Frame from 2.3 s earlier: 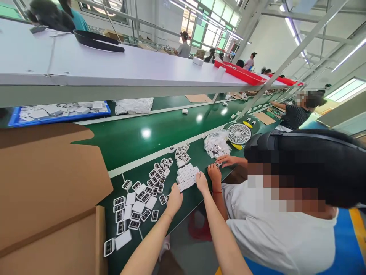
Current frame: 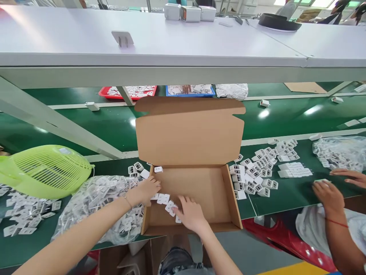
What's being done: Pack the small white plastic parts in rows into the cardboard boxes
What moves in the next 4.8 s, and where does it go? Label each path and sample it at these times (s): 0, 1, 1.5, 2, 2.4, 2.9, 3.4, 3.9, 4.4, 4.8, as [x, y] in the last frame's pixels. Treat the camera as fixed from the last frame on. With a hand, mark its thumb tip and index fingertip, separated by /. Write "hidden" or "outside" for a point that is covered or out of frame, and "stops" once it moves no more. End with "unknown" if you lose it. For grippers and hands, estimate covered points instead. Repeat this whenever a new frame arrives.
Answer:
first row of white plastic parts: [167, 204] [168, 203] [171, 207] [163, 203] [155, 197] [155, 185] hidden hidden hidden [157, 187]
second row of white plastic parts: [296, 173] [296, 173] [296, 173] [296, 173] [296, 173] [296, 173] [296, 173] [290, 164] [309, 163] [289, 180]
left hand: [150, 201]/[158, 192] [150, 214]/[155, 210] [157, 208]/[159, 193] [157, 213]/[154, 195] [156, 234]/[160, 224] [156, 212]/[161, 210] unknown
right hand: [173, 208]/[176, 196] [158, 189]/[155, 184] [172, 187]/[164, 179] [167, 226]/[165, 194] [156, 218]/[160, 191] [161, 210]/[158, 196] [322, 188]/[313, 181] [307, 168]/[299, 158] [322, 163]/[313, 155] [291, 184]/[284, 174]

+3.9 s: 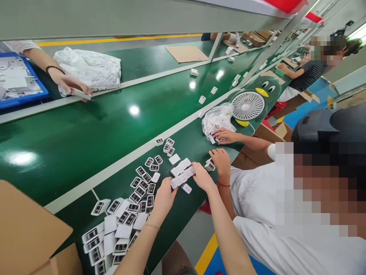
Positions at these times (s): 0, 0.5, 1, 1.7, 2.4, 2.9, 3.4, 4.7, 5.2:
second row of white plastic parts: [182, 177] [183, 188] outside outside outside hidden hidden hidden hidden
third row of white plastic parts: [181, 167] [181, 167] [181, 167] [181, 167] [181, 167] [181, 167] [179, 168] [172, 171] [172, 180]
left hand: [175, 187]/[174, 181] [173, 197]/[176, 188] outside outside outside unknown
right hand: [196, 175]/[189, 164] [191, 185]/[182, 178] outside outside outside [163, 263]/[160, 240] [184, 197]/[184, 185] [176, 177]/[169, 171] [175, 187]/[169, 179]

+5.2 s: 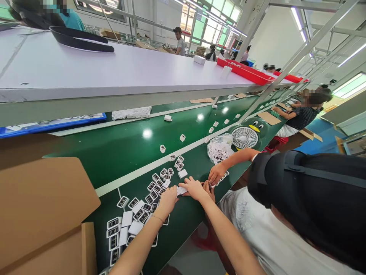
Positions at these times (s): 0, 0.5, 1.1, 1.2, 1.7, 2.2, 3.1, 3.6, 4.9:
third row of white plastic parts: [181, 190] [170, 206] outside outside outside outside outside outside outside
left hand: [178, 198]/[177, 190] [164, 217]/[164, 207] outside outside outside unknown
right hand: [184, 195]/[180, 187] [179, 205]/[172, 197] outside outside outside outside outside outside outside

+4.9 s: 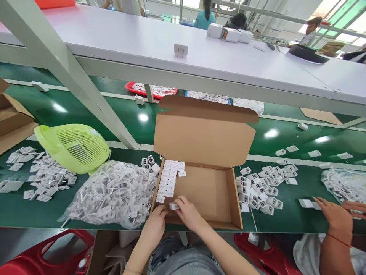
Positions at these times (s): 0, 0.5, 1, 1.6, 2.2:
white assembled charger pieces: [307, 203] [307, 203] [307, 203] [285, 206] [301, 195]
left hand: [161, 219]/[169, 217] [166, 203]/[170, 200] unknown
right hand: [179, 207]/[174, 202] [174, 181]/[182, 166] [305, 200]/[305, 190] [301, 205]/[293, 201] [309, 197]/[310, 191]

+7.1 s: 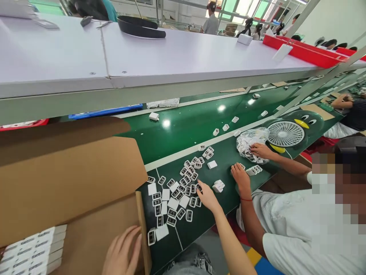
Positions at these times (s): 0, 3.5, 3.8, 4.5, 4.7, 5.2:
white plastic charger shell: hidden [203, 123] [178, 148] hidden hidden hidden
right hand: [199, 188]/[198, 180] [199, 119]/[199, 117] [180, 149]/[178, 146] [186, 188]/[183, 182] [202, 204]/[202, 193] [202, 213]/[200, 199]

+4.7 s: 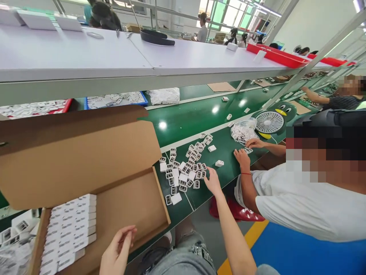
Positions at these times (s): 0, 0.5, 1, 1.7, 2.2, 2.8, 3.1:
white plastic charger shell: [176, 199] [176, 199] [179, 206] [184, 212] [177, 179] hidden hidden
left hand: [134, 234]/[134, 230] [159, 244]/[159, 234] [187, 228]/[186, 224] [187, 220]/[183, 212] [180, 202]/[182, 190] [177, 184]/[178, 179] [175, 184]/[177, 186]
right hand: [206, 175]/[205, 168] [207, 181]/[204, 171] [184, 208]/[176, 198] [192, 217]/[182, 210] [190, 182]/[180, 181] [186, 180]/[181, 179] [187, 180]/[186, 182]

